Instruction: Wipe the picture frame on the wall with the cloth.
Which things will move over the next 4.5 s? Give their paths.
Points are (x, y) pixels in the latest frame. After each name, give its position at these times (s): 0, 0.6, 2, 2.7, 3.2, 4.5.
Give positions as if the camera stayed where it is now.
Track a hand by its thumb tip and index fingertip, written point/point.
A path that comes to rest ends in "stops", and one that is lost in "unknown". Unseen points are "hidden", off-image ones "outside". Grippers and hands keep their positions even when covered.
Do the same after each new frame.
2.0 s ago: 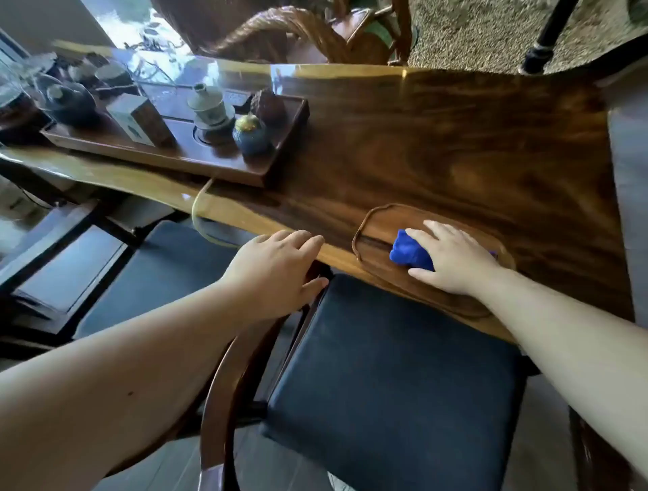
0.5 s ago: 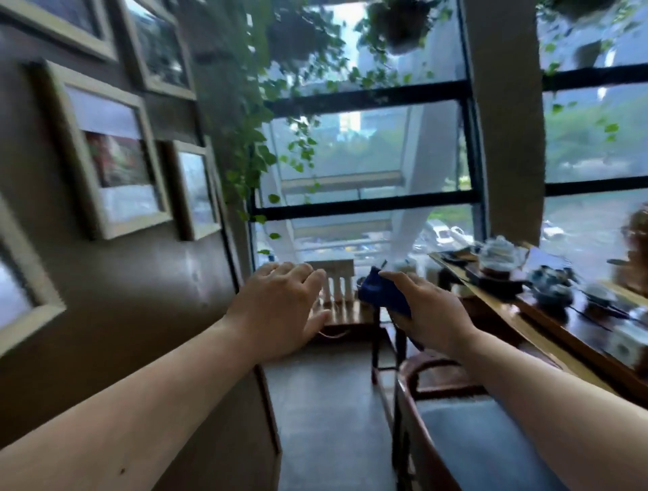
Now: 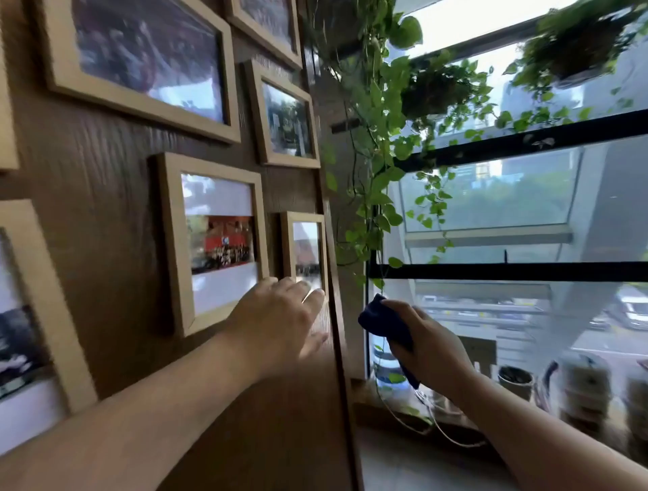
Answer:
blue cloth: (385, 324) (324, 243) (321, 283) (341, 285) (333, 212) (286, 126)
left hand: (333, 333)/(321, 290) (310, 247)/(305, 206) (296, 258)/(296, 210) (294, 245)/(297, 213) (317, 213)/(307, 183) (284, 150)/(263, 85)
right hand: (390, 339)/(382, 301) (327, 250)/(321, 229) (319, 289)/(319, 276) (337, 294)/(337, 280) (330, 221)/(330, 205) (287, 139)/(284, 119)

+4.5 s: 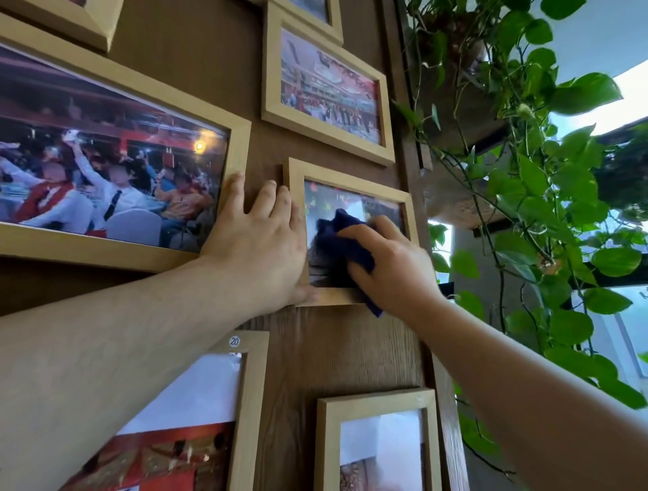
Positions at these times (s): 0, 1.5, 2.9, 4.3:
blue cloth: (344, 243) (210, 168) (183, 185) (67, 391)
left hand: (329, 284)/(298, 188) outside outside outside/(20, 301)
right hand: (347, 263)/(341, 232) (209, 190)/(202, 143) (190, 206)/(178, 162) (56, 437)/(42, 367)

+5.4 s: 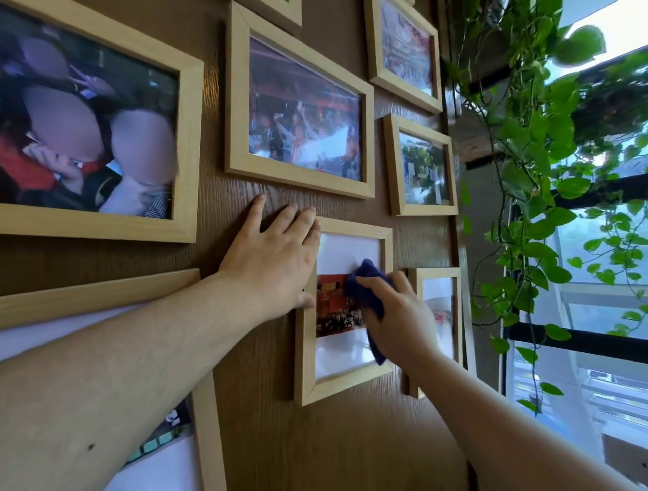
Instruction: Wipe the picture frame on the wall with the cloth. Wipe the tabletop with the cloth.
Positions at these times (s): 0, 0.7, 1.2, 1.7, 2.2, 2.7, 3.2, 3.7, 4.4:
blue cloth: (367, 290) (346, 335) (339, 365) (398, 353) (460, 345) outside hidden hidden hidden
left hand: (322, 295)/(322, 210) (324, 296)/(322, 212) (323, 296)/(321, 212) (323, 296)/(321, 218) (457, 368)/(432, 322) (563, 490)/(534, 445) unknown
right hand: (364, 306)/(357, 278) (350, 359)/(337, 330) (342, 392)/(327, 362) (401, 377)/(387, 349) (466, 351)/(449, 314) outside/(626, 423) unknown

